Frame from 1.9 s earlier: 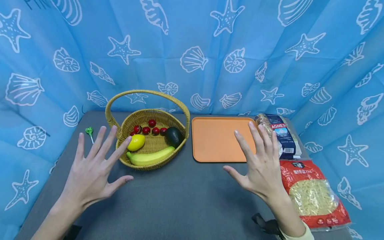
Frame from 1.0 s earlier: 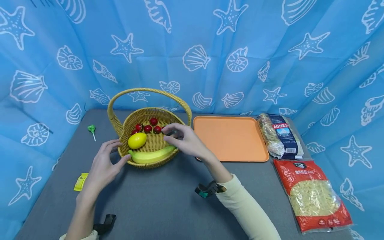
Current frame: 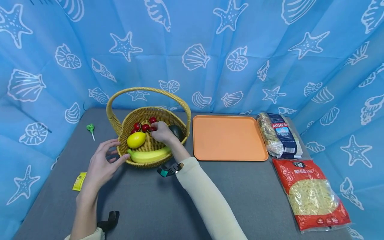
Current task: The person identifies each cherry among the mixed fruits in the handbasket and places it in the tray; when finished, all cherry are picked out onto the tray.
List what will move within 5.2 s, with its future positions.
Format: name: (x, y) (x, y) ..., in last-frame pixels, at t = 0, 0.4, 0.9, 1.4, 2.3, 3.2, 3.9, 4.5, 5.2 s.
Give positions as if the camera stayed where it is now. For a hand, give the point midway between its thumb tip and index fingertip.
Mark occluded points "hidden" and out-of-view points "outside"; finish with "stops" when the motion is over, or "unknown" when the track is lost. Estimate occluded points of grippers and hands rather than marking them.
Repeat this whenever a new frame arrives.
red cherry: (153, 129) (152, 129) (161, 130) (199, 130) (199, 124) stops
red cherry: (164, 129) (164, 129) (164, 129) (164, 129) (164, 129) (164, 129) hidden hidden (150, 130)
right hand: (154, 129) (151, 130) (161, 131) (200, 131) (201, 123) (184, 135) (148, 126) (150, 127) (150, 130)

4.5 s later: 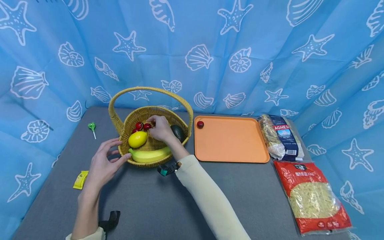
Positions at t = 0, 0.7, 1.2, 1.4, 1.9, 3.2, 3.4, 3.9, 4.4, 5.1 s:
red cherry: hidden (152, 129) (161, 134) (178, 138) (212, 124) stops
right hand: (152, 127) (152, 129) (162, 134) (180, 138) (214, 125) (204, 126) (190, 135) (152, 125) (147, 126) (148, 125)

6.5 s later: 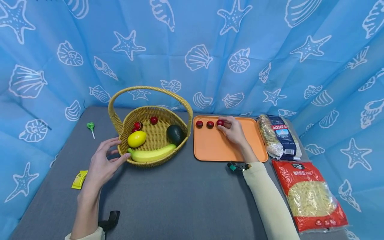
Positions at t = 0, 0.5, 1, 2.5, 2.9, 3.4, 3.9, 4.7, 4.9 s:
red cherry: (154, 120) (154, 120) (154, 120) (151, 121) (147, 120) (163, 139) (205, 135) (200, 140) (200, 140)
right hand: (222, 123) (223, 122) (215, 122) (152, 122) (149, 121) (166, 140) (207, 137) (203, 140) (204, 139)

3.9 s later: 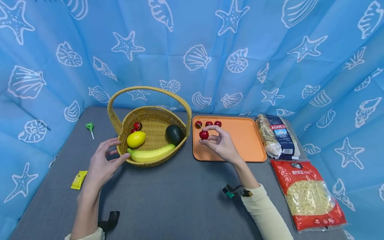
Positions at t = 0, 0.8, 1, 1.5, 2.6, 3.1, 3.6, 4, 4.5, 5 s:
red cherry: (137, 125) (137, 125) (137, 125) (137, 125) (137, 125) (136, 126) (135, 128) (142, 120) (165, 142) (209, 135)
right hand: (206, 137) (202, 140) (203, 139) (189, 139) (142, 122) (142, 125) (138, 128) (144, 121) (166, 144) (209, 136)

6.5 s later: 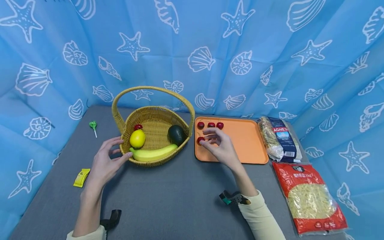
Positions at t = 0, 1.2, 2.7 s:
red cherry: (138, 127) (137, 127) (219, 140)
right hand: (206, 138) (141, 124) (216, 137)

